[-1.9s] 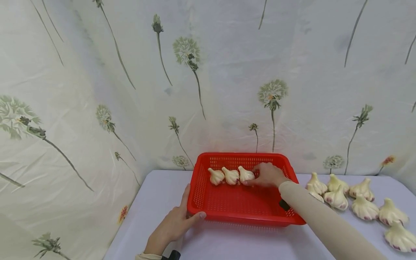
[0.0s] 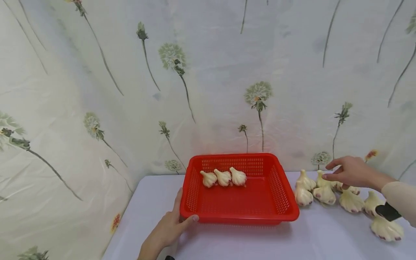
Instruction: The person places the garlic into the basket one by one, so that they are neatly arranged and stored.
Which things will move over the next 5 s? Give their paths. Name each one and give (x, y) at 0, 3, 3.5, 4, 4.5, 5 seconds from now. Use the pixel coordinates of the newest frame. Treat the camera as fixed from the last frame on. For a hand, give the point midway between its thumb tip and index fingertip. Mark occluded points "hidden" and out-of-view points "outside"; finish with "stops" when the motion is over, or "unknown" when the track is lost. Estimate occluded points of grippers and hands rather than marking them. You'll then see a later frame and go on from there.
white garlic bulb: (387, 229) hidden hidden (366, 210) (340, 185) (314, 168)

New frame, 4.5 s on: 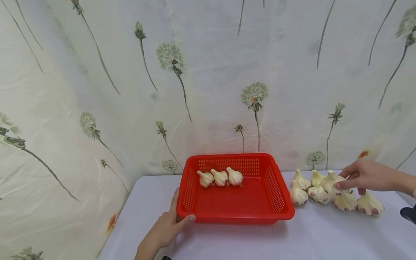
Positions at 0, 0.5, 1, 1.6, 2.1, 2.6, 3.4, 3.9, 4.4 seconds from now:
white garlic bulb: (333, 183) (309, 167) (286, 160) (263, 161) (254, 165) (252, 170) (251, 173) (251, 175) (252, 176)
right hand: (340, 180) (315, 166) (293, 158) (269, 163) (262, 168) (260, 171) (258, 174) (258, 176) (259, 178)

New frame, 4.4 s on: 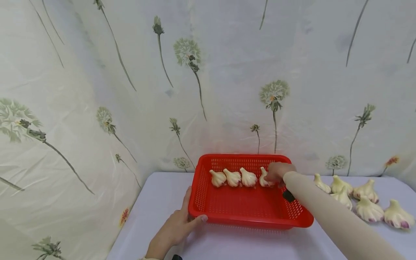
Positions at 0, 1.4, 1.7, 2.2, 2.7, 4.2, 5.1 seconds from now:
right hand: (274, 180) (271, 178) (274, 178) (291, 169) (320, 188) (318, 202) (317, 198)

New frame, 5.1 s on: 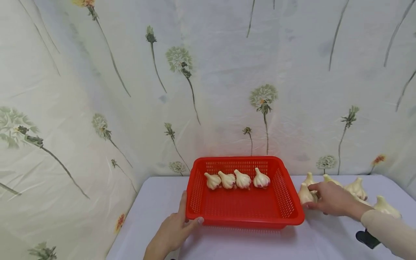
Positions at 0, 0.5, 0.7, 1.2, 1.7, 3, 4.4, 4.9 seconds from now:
white garlic bulb: (307, 196) (307, 167) (301, 160) (279, 155) (257, 159) (218, 186) (210, 192) (210, 192)
right hand: (308, 197) (310, 170) (304, 165) (282, 160) (262, 163) (225, 184) (219, 191) (220, 191)

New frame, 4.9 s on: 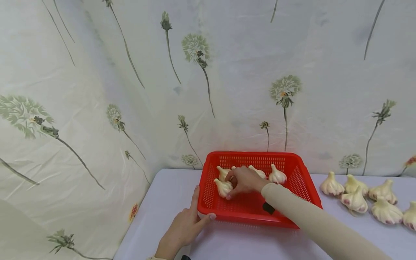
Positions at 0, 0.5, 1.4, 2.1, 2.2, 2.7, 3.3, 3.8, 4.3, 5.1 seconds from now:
white garlic bulb: (355, 201) (355, 201) (355, 201) (355, 201) (355, 201) (355, 201) (350, 199) (347, 199) (346, 201) (346, 207)
right hand: (233, 188) (238, 181) (316, 174) (353, 190) (358, 193) (367, 202) (355, 202) (353, 203) (350, 201) (350, 206)

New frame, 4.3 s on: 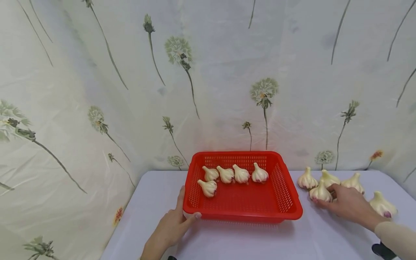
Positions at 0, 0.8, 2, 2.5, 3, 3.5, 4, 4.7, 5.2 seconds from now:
white garlic bulb: (321, 194) (321, 199) (320, 180) (314, 170) (303, 160) (286, 156) (268, 160) (244, 166) (239, 172)
right hand: (324, 194) (325, 198) (321, 180) (316, 170) (306, 161) (289, 157) (271, 158) (249, 166) (244, 169)

